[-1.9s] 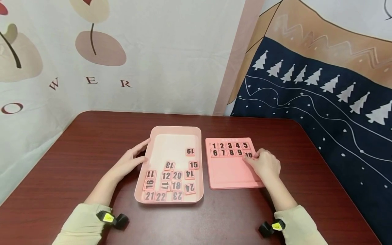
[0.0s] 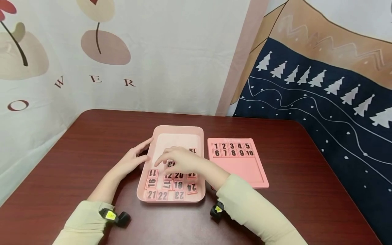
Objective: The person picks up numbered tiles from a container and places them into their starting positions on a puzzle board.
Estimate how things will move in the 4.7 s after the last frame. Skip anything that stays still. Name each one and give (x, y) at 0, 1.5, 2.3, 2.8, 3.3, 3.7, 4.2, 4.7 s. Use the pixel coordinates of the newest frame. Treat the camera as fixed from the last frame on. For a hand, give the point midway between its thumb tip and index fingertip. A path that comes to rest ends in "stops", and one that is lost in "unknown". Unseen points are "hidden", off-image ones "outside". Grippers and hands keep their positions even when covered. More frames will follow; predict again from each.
pink number 11 tile: (153, 173) (160, 173) (164, 166) (190, 156) (217, 156) (223, 162) (223, 165) (221, 165)
right hand: (153, 170) (154, 177) (158, 169) (183, 158) (211, 158) (216, 163) (218, 168) (219, 169)

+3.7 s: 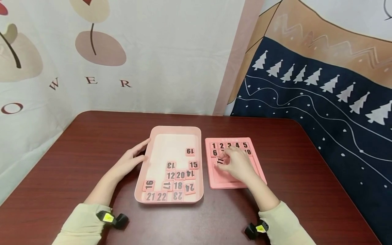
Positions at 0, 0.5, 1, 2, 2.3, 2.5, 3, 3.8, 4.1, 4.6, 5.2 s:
pink number 12 tile: (170, 176) (170, 176) (170, 176) (170, 176) (170, 176) (170, 176) (170, 176) (178, 166) (192, 164) (216, 164) (226, 163)
right hand: (213, 163) (216, 168) (217, 169) (201, 158) (173, 168) (167, 174) (166, 177) (173, 168) (187, 167) (211, 164) (221, 165)

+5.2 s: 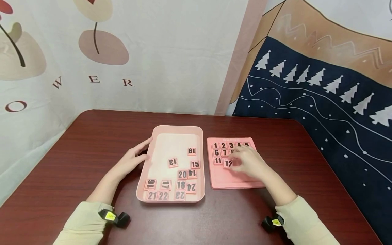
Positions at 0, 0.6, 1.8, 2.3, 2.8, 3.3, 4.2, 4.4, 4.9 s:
pink number 13 tile: (173, 162) (173, 162) (173, 162) (173, 162) (173, 162) (173, 162) (182, 156) (188, 155) (209, 159)
right hand: (223, 165) (224, 164) (206, 157) (175, 159) (166, 162) (166, 165) (175, 158) (181, 158) (202, 161)

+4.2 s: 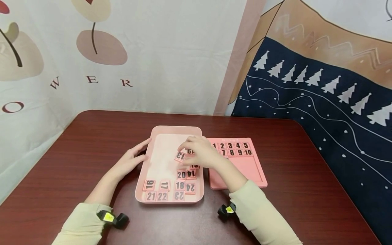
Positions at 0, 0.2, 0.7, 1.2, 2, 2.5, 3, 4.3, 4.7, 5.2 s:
pink number 13 tile: (181, 156) (187, 155) (207, 159) (227, 159) (238, 163) (238, 164) (239, 166) (234, 160) stops
right hand: (174, 158) (180, 158) (201, 161) (220, 160) (232, 165) (233, 165) (236, 168) (232, 162) (216, 160) (186, 172)

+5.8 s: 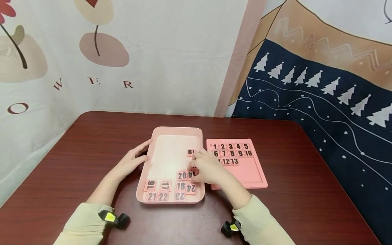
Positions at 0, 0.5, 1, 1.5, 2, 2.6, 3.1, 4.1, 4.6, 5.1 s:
pink number 14 tile: (192, 174) (194, 170) (207, 167) (235, 167) (247, 167) (248, 169) (249, 169) (248, 164) (245, 164) (242, 161)
right hand: (184, 178) (186, 174) (199, 168) (228, 169) (241, 169) (242, 170) (242, 171) (243, 167) (243, 168) (242, 164)

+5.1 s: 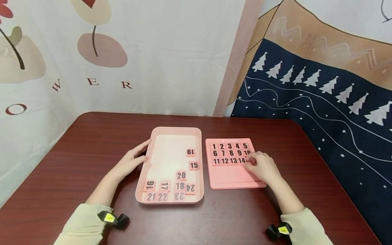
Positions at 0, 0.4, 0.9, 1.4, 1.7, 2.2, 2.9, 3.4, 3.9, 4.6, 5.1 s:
pink number 15 tile: (194, 165) (194, 165) (194, 165) (194, 165) (194, 166) (192, 168) (196, 160) (214, 161) (234, 164) (252, 164) (251, 163)
right hand: (241, 164) (224, 160) (188, 165) (187, 166) (187, 169) (185, 171) (188, 162) (205, 162) (227, 165) (244, 166) (245, 164)

